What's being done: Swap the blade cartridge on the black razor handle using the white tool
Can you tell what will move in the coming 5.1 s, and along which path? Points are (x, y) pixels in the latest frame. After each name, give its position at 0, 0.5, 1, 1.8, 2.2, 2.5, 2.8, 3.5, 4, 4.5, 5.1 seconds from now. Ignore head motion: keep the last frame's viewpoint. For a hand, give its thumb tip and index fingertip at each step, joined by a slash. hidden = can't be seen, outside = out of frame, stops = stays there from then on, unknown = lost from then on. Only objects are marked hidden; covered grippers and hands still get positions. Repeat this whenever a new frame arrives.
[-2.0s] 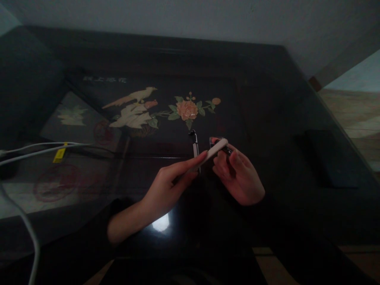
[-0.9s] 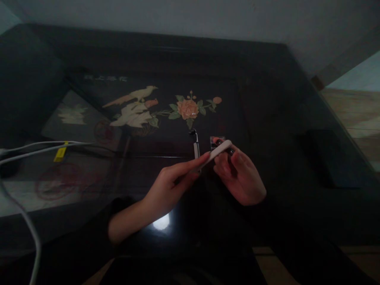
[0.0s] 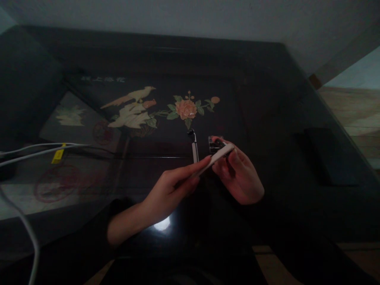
white brush tool: (213, 160) (204, 152) (206, 154) (202, 152) (207, 154) (213, 160) (211, 157) (208, 155) (215, 161) (203, 152) (215, 161)
left hand: (197, 178)/(207, 157) (193, 171)/(201, 151) (195, 173)/(204, 153) (194, 170)/(201, 150) (196, 174)/(204, 153) (198, 180)/(209, 158) (197, 176)/(207, 155) (195, 174)/(204, 153) (198, 181)/(209, 159) (194, 170)/(201, 150) (199, 182)/(211, 160)

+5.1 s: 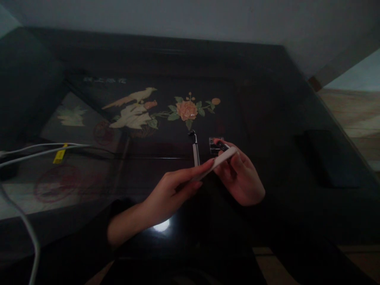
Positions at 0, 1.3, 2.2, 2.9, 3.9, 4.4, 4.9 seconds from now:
white brush tool: (216, 162) (215, 162) (206, 155) (216, 163) (205, 154) (216, 164) (213, 160)
razor blade cartridge: (225, 147) (224, 147) (226, 152) (224, 148) (226, 153) (225, 148) (229, 157)
left hand: (200, 183)/(212, 161) (200, 182)/(211, 159) (196, 174)/(204, 153) (201, 184)/(211, 160) (195, 173)/(202, 152) (201, 185)/(211, 163) (198, 180)/(209, 158)
right hand: (232, 152)/(217, 142) (232, 152)/(216, 145) (231, 156)/(218, 149) (231, 154)/(217, 145) (231, 156)/(220, 149) (231, 156)/(218, 144) (233, 157)/(217, 145)

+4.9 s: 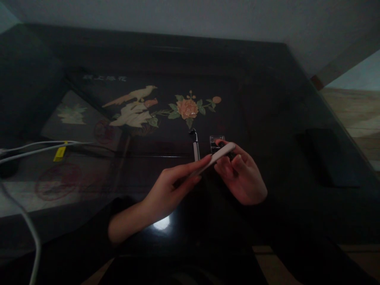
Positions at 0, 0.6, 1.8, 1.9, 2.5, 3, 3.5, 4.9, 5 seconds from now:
white brush tool: (214, 158) (212, 157) (173, 149) (173, 148) (173, 147) (175, 146) (177, 129) stops
razor blade cartridge: (230, 154) (230, 153) (232, 142) (231, 142) (232, 141) (230, 140) (225, 146) (219, 140) (219, 140)
left hand: (199, 178)/(209, 157) (198, 177)/(210, 155) (179, 146)/(180, 147) (178, 145)/(179, 144) (176, 143)/(180, 142) (178, 141)/(182, 138) (206, 145)/(215, 137) (218, 145)/(222, 138) (216, 145)/(222, 138)
right hand: (234, 154)/(218, 143) (235, 156)/(218, 144) (239, 146)/(225, 138) (239, 146)/(226, 137) (241, 145)/(229, 135) (239, 143)/(226, 136) (239, 145)/(219, 146) (227, 139)/(224, 149) (227, 139)/(224, 148)

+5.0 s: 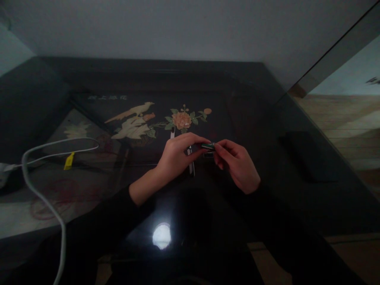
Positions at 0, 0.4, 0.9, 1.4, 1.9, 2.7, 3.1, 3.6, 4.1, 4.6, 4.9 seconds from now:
left hand: (205, 150)/(209, 143) (202, 148)/(207, 142) (199, 152)/(203, 149) (200, 154)/(204, 152) (199, 153)/(204, 151) (198, 153)/(203, 151) (202, 149)/(205, 148) (205, 150)/(205, 148) stops
right hand: (213, 144)/(212, 152) (216, 141)/(217, 146) (211, 141)/(214, 145) (210, 143)/(212, 145) (213, 142)/(213, 144) (209, 158)/(208, 142) stops

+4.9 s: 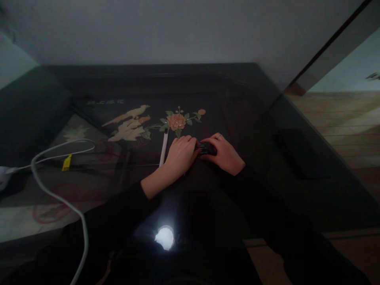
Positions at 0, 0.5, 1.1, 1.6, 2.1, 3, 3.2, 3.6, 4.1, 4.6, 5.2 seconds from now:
black and silver razor handle: (181, 167) (181, 167) (181, 167) (181, 167) (181, 167) (181, 167) (181, 167) (181, 167) (172, 154) (170, 148) (175, 147)
razor blade cartridge: (204, 149) (205, 149) (205, 144) (205, 148) (209, 138) (194, 141) (163, 141) (159, 145) (158, 146) (158, 147) (161, 149)
left hand: (198, 149)/(197, 148) (199, 149)/(198, 149) (198, 146)/(197, 147) (201, 150)/(201, 151) (206, 132)/(210, 138) (190, 138)/(195, 136) (162, 141)/(165, 135) (161, 147)/(162, 141) (163, 147)/(163, 141) (159, 147)/(160, 141) (168, 159)/(161, 146)
right hand: (200, 156)/(199, 144) (200, 156)/(200, 144) (201, 149)/(199, 139) (202, 149)/(198, 147) (210, 138)/(210, 137) (210, 137)/(208, 137) (197, 147)/(197, 153) (178, 156)/(189, 158) (178, 156)/(185, 158) (180, 144)/(182, 148) (186, 153)/(184, 155)

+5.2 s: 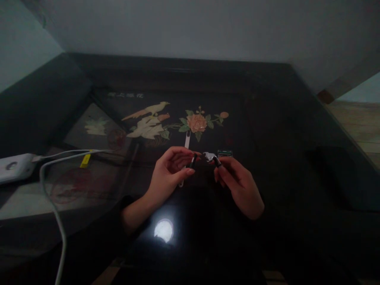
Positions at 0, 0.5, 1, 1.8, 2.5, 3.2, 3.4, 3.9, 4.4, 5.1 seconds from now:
black and silver razor handle: (221, 167) (218, 169) (217, 170) (214, 172) (214, 171) (215, 172) stops
razor blade cartridge: (193, 161) (194, 163) (196, 166) (195, 167) stops
left hand: (198, 171)/(191, 155) (198, 174)/(193, 153) (201, 181)/(196, 156) (200, 181)/(197, 159) (200, 181)/(196, 160) (201, 181)/(194, 164) stops
right hand: (218, 167)/(212, 166) (213, 173)/(210, 169) (214, 173)/(209, 170) (212, 175)/(206, 171) (213, 173)/(203, 169) stops

